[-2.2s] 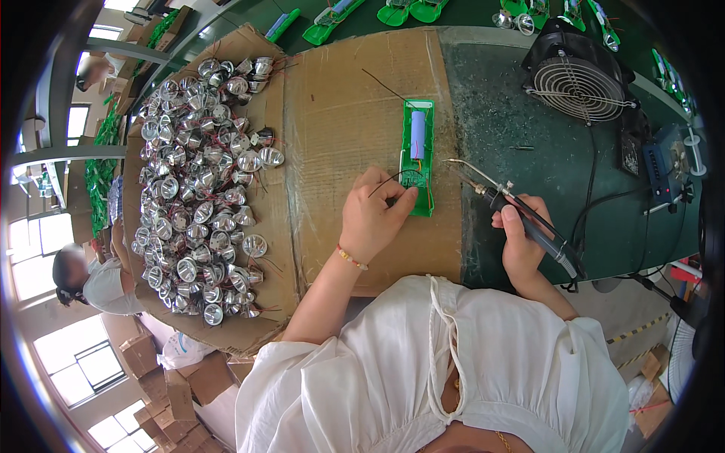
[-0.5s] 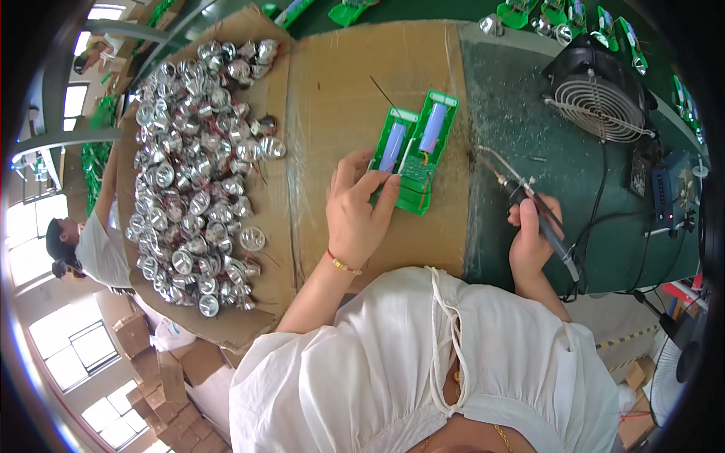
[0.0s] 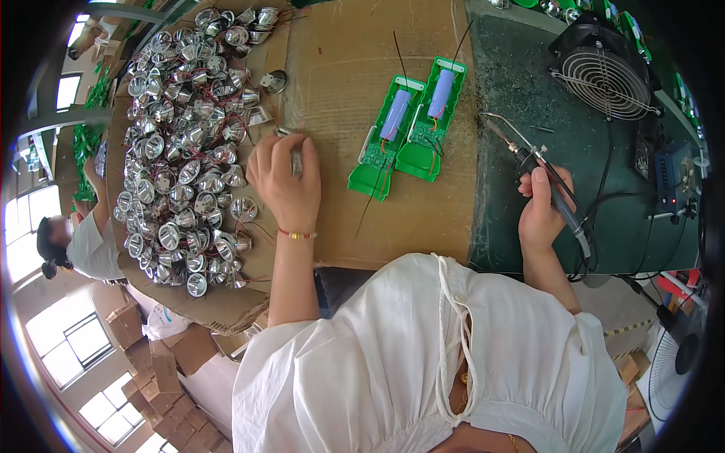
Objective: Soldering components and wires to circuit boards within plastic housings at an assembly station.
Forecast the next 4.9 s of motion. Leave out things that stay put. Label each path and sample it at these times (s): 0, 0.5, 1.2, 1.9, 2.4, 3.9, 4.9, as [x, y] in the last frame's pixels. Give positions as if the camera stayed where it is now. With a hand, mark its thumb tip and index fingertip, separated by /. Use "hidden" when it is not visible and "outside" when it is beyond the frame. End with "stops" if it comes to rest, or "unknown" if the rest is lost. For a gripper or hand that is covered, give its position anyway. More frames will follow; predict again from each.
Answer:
soldering iron with solder feeder: [548, 187] [527, 198] [487, 217] [474, 207] [473, 209] [507, 224] [528, 202]
silver LED reflector with wires: [291, 154] [306, 165] [329, 181] [340, 183] [340, 184] hidden [326, 185]
left hand: [311, 143]/[297, 134] [329, 155]/[332, 133] [351, 166]/[353, 160] [360, 168]/[357, 170] [360, 168]/[357, 171] [365, 179]/[355, 179] [358, 177]/[345, 174]

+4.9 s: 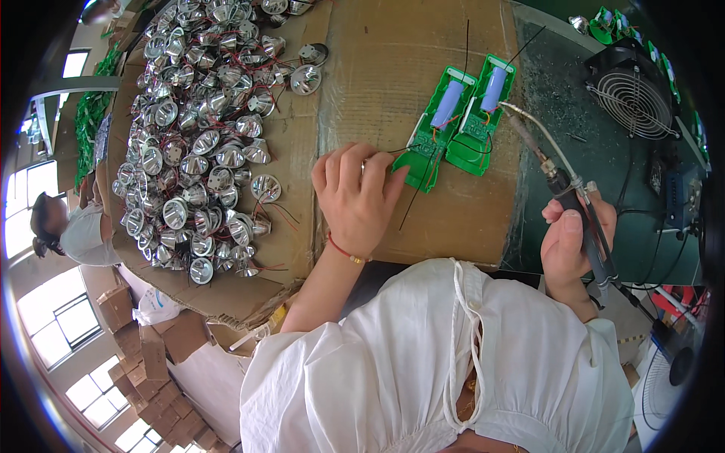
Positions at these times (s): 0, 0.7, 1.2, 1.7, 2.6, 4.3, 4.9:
soldering iron with solder feeder: [572, 204] [528, 216] [523, 208] [520, 218] [554, 235] [583, 195] [583, 197]
green housing with battery: [436, 128] [434, 128] [438, 123] [439, 122] [450, 122] outside outside
silver LED reflector with wires: [364, 169] hidden hidden hidden [411, 176] [578, 1] [578, 1]
left hand: [398, 164]/[387, 159] [414, 158]/[406, 154] [417, 154]/[407, 155] [415, 155]/[405, 157] [417, 153]/[395, 144] [295, 57]/[283, 39] [280, 52]/[271, 51]
right hand: [564, 215]/[578, 189] [502, 208]/[512, 195] [497, 195]/[506, 188] [489, 205]/[500, 195] [535, 230]/[548, 215] [573, 183]/[575, 178] [575, 181]/[575, 176]

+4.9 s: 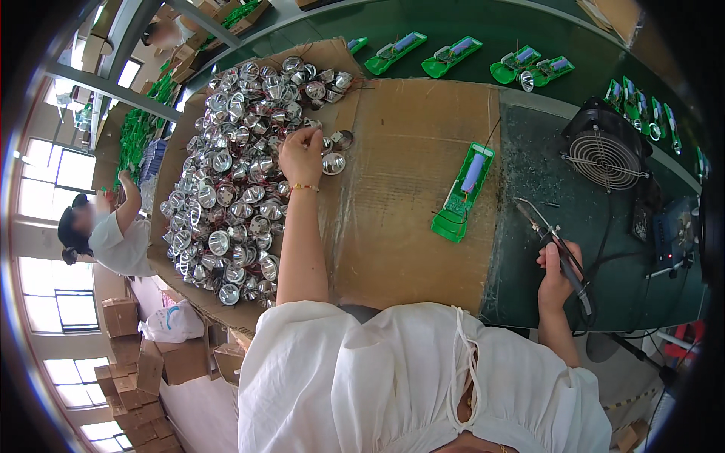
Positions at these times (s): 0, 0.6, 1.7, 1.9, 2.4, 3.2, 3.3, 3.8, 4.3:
soldering iron with solder feeder: [560, 256] [558, 264] [520, 258] [525, 261] [526, 264] [530, 265] [530, 266] [551, 266] [555, 264]
green housing with battery: [464, 193] [464, 193] [465, 190] [466, 192] [467, 190] [467, 191] [466, 191] [468, 188] [510, 80]
silver LED reflector with wires: [310, 131] [313, 133] [438, 251] [438, 251] [436, 243] hidden hidden hidden [483, 128]
left hand: [319, 131]/[312, 129] [340, 133]/[334, 130] [446, 210]/[440, 214] [446, 209]/[439, 213] [447, 212]/[444, 206] [448, 218]/[444, 217] [448, 218]/[444, 217] [448, 218]/[443, 216] [488, 95]/[483, 99]
right hand: [552, 243]/[553, 238] [548, 250]/[551, 247] [501, 246]/[507, 241] [509, 249]/[515, 243] [509, 252]/[515, 246] [514, 251]/[520, 245] [515, 252]/[521, 246] [538, 251]/[544, 246] [535, 245]/[542, 242]

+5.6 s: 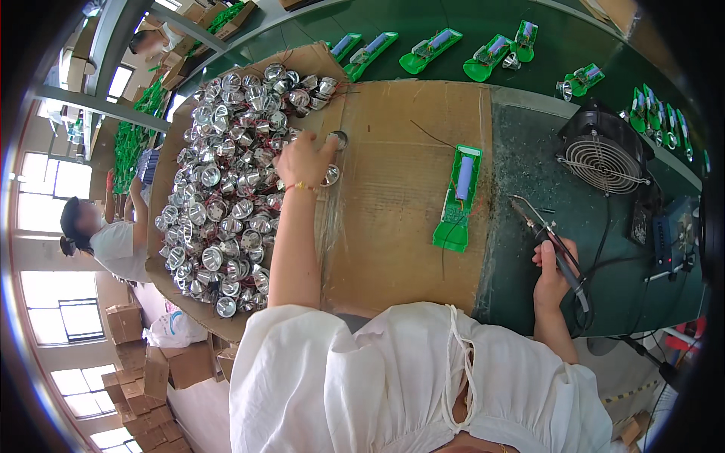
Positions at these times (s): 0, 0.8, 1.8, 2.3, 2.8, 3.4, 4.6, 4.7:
soldering iron with solder feeder: [557, 254] [559, 255] [524, 290] [529, 287] [522, 282] [526, 283] [546, 271] [546, 272]
green housing with battery: [458, 198] [458, 198] [460, 209] [461, 210] [460, 209] [460, 209] [572, 58] [572, 58]
green housing with battery: [431, 51] [431, 51] [431, 51] hidden hidden hidden [534, 61] [533, 62]
silver LED reflector with wires: [338, 140] [451, 134] hidden hidden hidden hidden [562, 78] [562, 78]
left hand: [328, 138]/[313, 140] [450, 104]/[426, 134] [442, 240]/[433, 242] [442, 239]/[434, 243] [445, 236]/[439, 236] [447, 235]/[441, 239] [544, 64]/[538, 43] [537, 69]/[533, 46]
right hand: [547, 240]/[548, 235] [547, 238]/[548, 235] [501, 276]/[510, 270] [510, 272]/[518, 266] [501, 271]/[509, 263] [506, 268]/[511, 264] [527, 252]/[533, 249] [527, 252]/[532, 249]

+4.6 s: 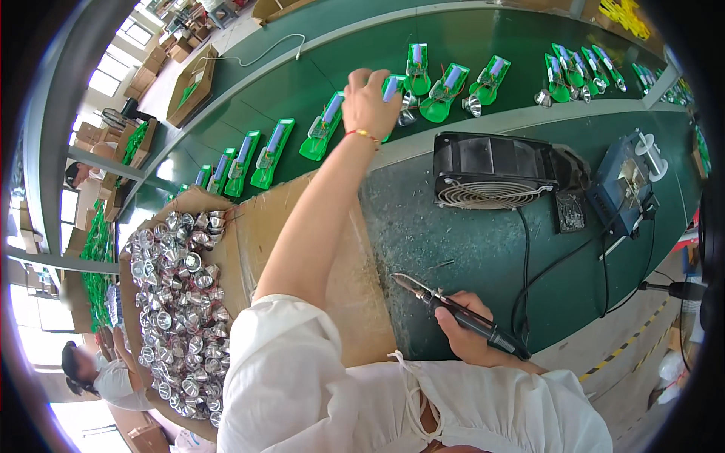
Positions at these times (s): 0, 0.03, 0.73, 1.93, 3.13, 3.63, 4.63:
soldering iron with solder feeder: [467, 317] [468, 318] [473, 300] [432, 341] [431, 330] [432, 335] [434, 336]
green housing with battery: [391, 100] [390, 101] [345, 291] [345, 294] [345, 295] stops
silver LED reflector with wires: [260, 293] [260, 293] [260, 293] [344, 355] [333, 357] [331, 357] [325, 360]
left hand: [401, 97]/[389, 76] [397, 106]/[386, 82] [304, 307]/[279, 288] [348, 316]/[342, 321] [354, 318]/[352, 322] stops
right hand: [439, 308]/[446, 302] [439, 309]/[445, 302] [455, 293]/[460, 287] [409, 336]/[417, 329] [405, 324]/[413, 319] [404, 330]/[414, 323] [409, 331]/[418, 322]

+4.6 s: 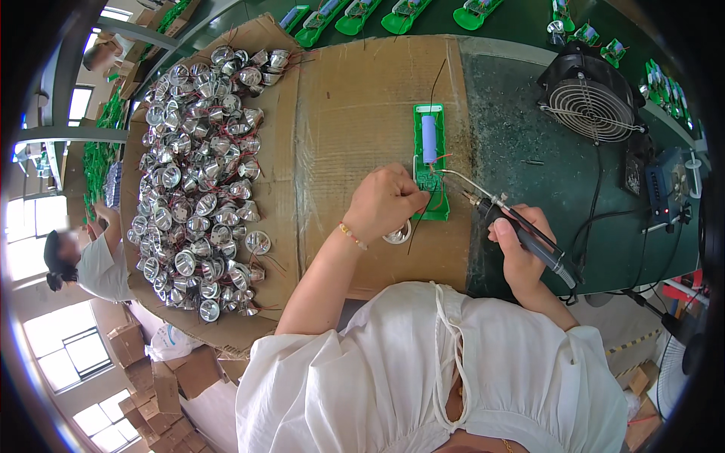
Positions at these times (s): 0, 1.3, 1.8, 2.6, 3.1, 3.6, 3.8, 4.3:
soldering iron with solder feeder: [521, 232] [541, 225] [546, 214] [509, 202] [507, 205] [524, 215] [528, 219] [517, 211]
green housing with battery: [431, 161] [551, 21] stops
green housing with battery: [476, 12] [487, 24] [426, 129] stops
silver LED reflector with wires: [398, 231] [521, 24] stops
silver LED reflector with wires: hidden hidden hidden hidden [396, 201] [394, 198] [390, 191] [380, 173]
left hand: [425, 196]/[420, 204] [460, 34]/[450, 40] [329, 95]/[321, 96] [406, 163]/[400, 164] [412, 162]/[404, 166] [412, 158]/[401, 165] [411, 163]/[401, 159] [407, 164]/[399, 165]
right hand: [497, 219]/[505, 214] [519, 210]/[527, 207] [529, 198]/[534, 198] [480, 188]/[490, 184] [482, 189]/[492, 187] [501, 197]/[509, 192] [505, 200]/[512, 195] [491, 193]/[499, 190]

